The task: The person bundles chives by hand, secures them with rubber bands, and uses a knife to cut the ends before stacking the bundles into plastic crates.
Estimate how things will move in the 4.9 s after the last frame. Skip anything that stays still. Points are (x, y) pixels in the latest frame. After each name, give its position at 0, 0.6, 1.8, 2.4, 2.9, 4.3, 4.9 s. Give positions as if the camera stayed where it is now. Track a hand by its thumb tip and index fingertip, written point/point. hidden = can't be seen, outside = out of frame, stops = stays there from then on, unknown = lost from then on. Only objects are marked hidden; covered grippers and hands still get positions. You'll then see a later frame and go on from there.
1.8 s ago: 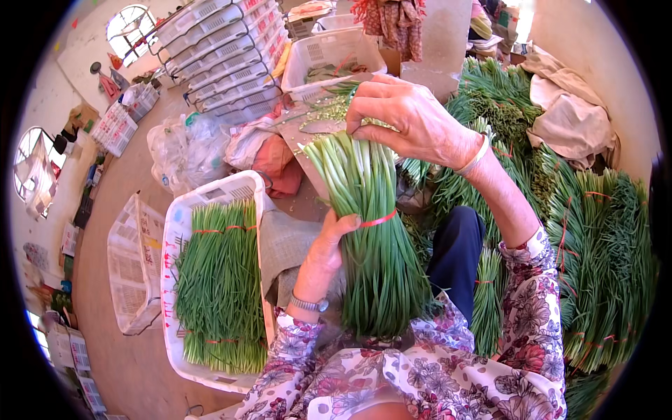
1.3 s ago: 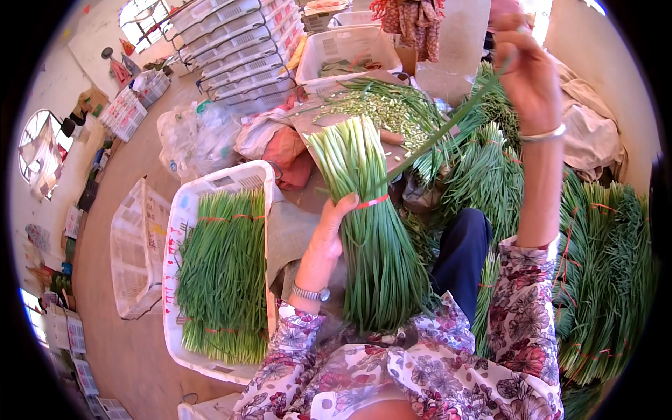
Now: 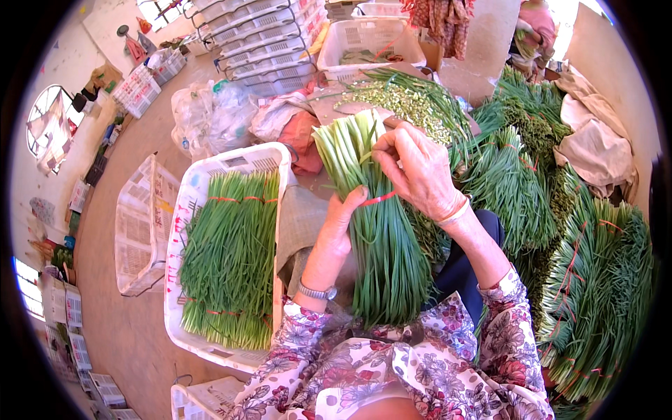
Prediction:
chive bundle with red band: (378, 220) (389, 223) (383, 236) (377, 231) (385, 234) (386, 131) (160, 157)
left hand: (363, 189)/(364, 174) (381, 191)/(380, 175) (345, 185)/(371, 179) (347, 184)/(361, 177) (363, 189)/(369, 175) (424, 169)/(350, 86) (209, 102)/(186, 62)
right hand: (380, 150)/(388, 147) (384, 95)/(386, 98) (378, 235)/(382, 230) (407, 319)/(396, 308) (376, 164)/(386, 162) (385, 173)/(440, 94) (198, 92)/(119, 89)

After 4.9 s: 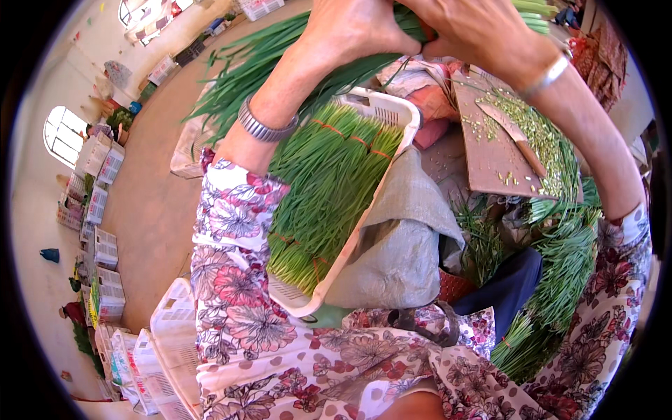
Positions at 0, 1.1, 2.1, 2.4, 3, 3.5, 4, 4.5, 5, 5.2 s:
chive bundle with red band: (341, 52) (242, 140) (281, 168) (280, 163) (300, 171) (300, 166) (294, 170) (289, 156) stops
left hand: (421, 36)/outside (321, 121)/(317, 126) (330, 123)/(327, 131) (288, 140)/(283, 137) (286, 174)/(274, 169) (282, 176)/(266, 167) (278, 201)/(263, 185) (282, 169)/(265, 147) (283, 189)/(268, 168) (313, 124)/(299, 117)
right hand: (412, 19)/outside (265, 109)/(242, 101) (315, 139)/(292, 128) (315, 139)/(292, 128) (321, 143)/(305, 126) (306, 143)/(300, 128) (298, 152)/(295, 135) (291, 251)/(275, 238) (291, 254)/(279, 247) (289, 251)/(281, 246)

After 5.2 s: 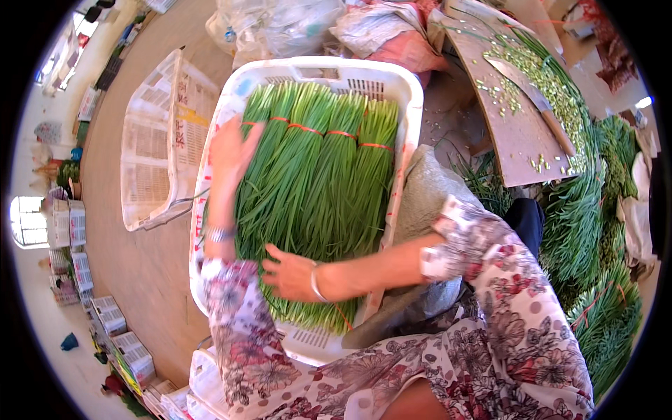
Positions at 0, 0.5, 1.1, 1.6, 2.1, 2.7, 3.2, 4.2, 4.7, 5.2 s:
chive bundle with red band: hidden (525, 313) (525, 313) (525, 313) (509, 302) (505, 295) (526, 297) hidden hidden (534, 303)
left hand: (263, 129)/(241, 121) (328, 107)/(299, 89) (411, 124)/(392, 89) (496, 124)/(490, 94) (541, 137)/(542, 120) (502, 210)/(506, 205) (481, 271)/(479, 262) (243, 255)/(233, 257) (234, 283)/(237, 288) (402, 323)/(404, 317)
right hand: (294, 294)/(282, 290) (407, 272)/(411, 252) (499, 258)/(505, 250) (543, 323)/(541, 317) (505, 293)/(523, 299) (500, 297)/(518, 292) (511, 305)/(527, 301) (515, 295)/(520, 291) (529, 287)/(530, 283) (563, 260)/(563, 254)

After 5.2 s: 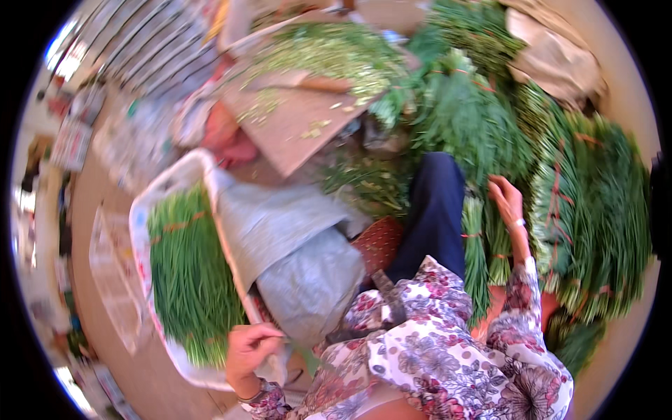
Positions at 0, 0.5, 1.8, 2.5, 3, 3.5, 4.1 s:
chive bundle with red band: (449, 110) (449, 110) (267, 49) (211, 107) (233, 116) (217, 134) (189, 181)
left hand: (277, 341)/(279, 336) (365, 259)/(365, 232) (316, 26)/outside (219, 130)/(183, 62) (226, 150)/(199, 73) (220, 173)/(194, 93) (187, 212)/(152, 146)
right hand: (491, 184)/(490, 178) (465, 100)/(488, 97) (308, 133)/(335, 52) (322, 100)/(319, 84) (368, 47)/(351, 52) (269, 142)/(283, 117) (549, 48)/(541, 39)

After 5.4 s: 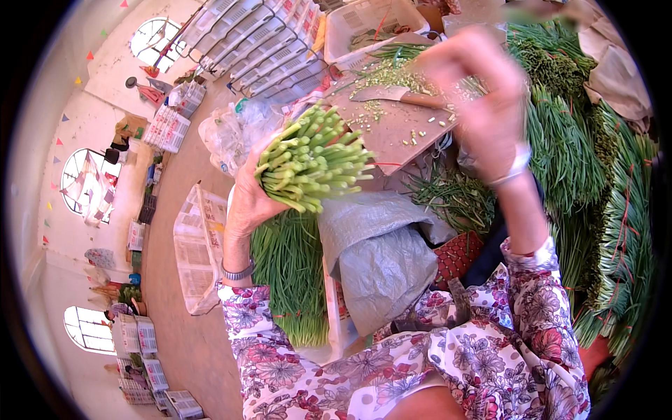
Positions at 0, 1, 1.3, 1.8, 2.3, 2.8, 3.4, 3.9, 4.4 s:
chive bundle with red band: (307, 170) (395, 171) (367, 192) (326, 178) (341, 197) (402, 191) (410, 176) (382, 195) (383, 197)
left hand: (307, 196)/(282, 134) (349, 247)/(351, 230) (343, 180)/(360, 167) (314, 199)/(310, 180) (314, 185)/(326, 176) (333, 121)/(336, 117) (374, 232)/(389, 228) (380, 203)/(385, 187) (382, 211)/(384, 191)
right hand: (447, 67)/(443, 62) (442, 204)/(402, 197) (429, 232)/(387, 223) (339, 164)/(333, 147) (384, 144)/(361, 148) (427, 221)/(414, 200) (418, 195)/(410, 183) (437, 198)/(442, 184) (404, 190)/(398, 164)

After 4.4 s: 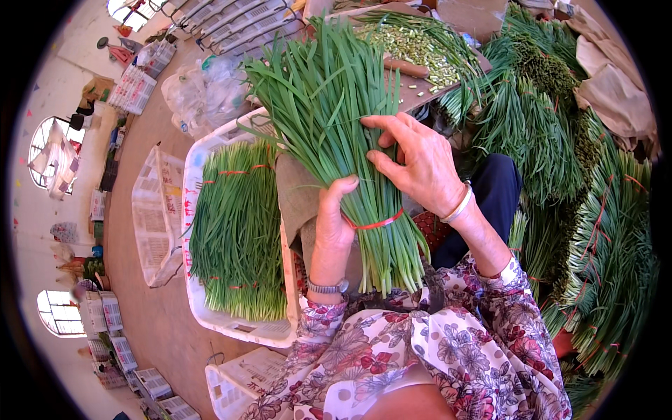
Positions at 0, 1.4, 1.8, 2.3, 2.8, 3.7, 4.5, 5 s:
chive bundle with red band: (352, 163) (348, 158) (350, 165) (357, 157) (453, 138) (247, 251) (284, 262) (297, 257)
left hand: (350, 179)/(352, 157) (349, 178)/(347, 159) (347, 166)/(351, 155) (345, 188)/(335, 159) (409, 121)/(391, 95) (243, 276)/(247, 259) (303, 302)/(277, 286) (313, 298)/(287, 286)
right hand: (378, 156)/(374, 127) (384, 143)/(388, 138) (378, 172)/(384, 165) (431, 220)/(403, 224) (464, 144)/(447, 127) (251, 192)/(249, 192) (296, 275)/(262, 272) (309, 267)/(281, 270)

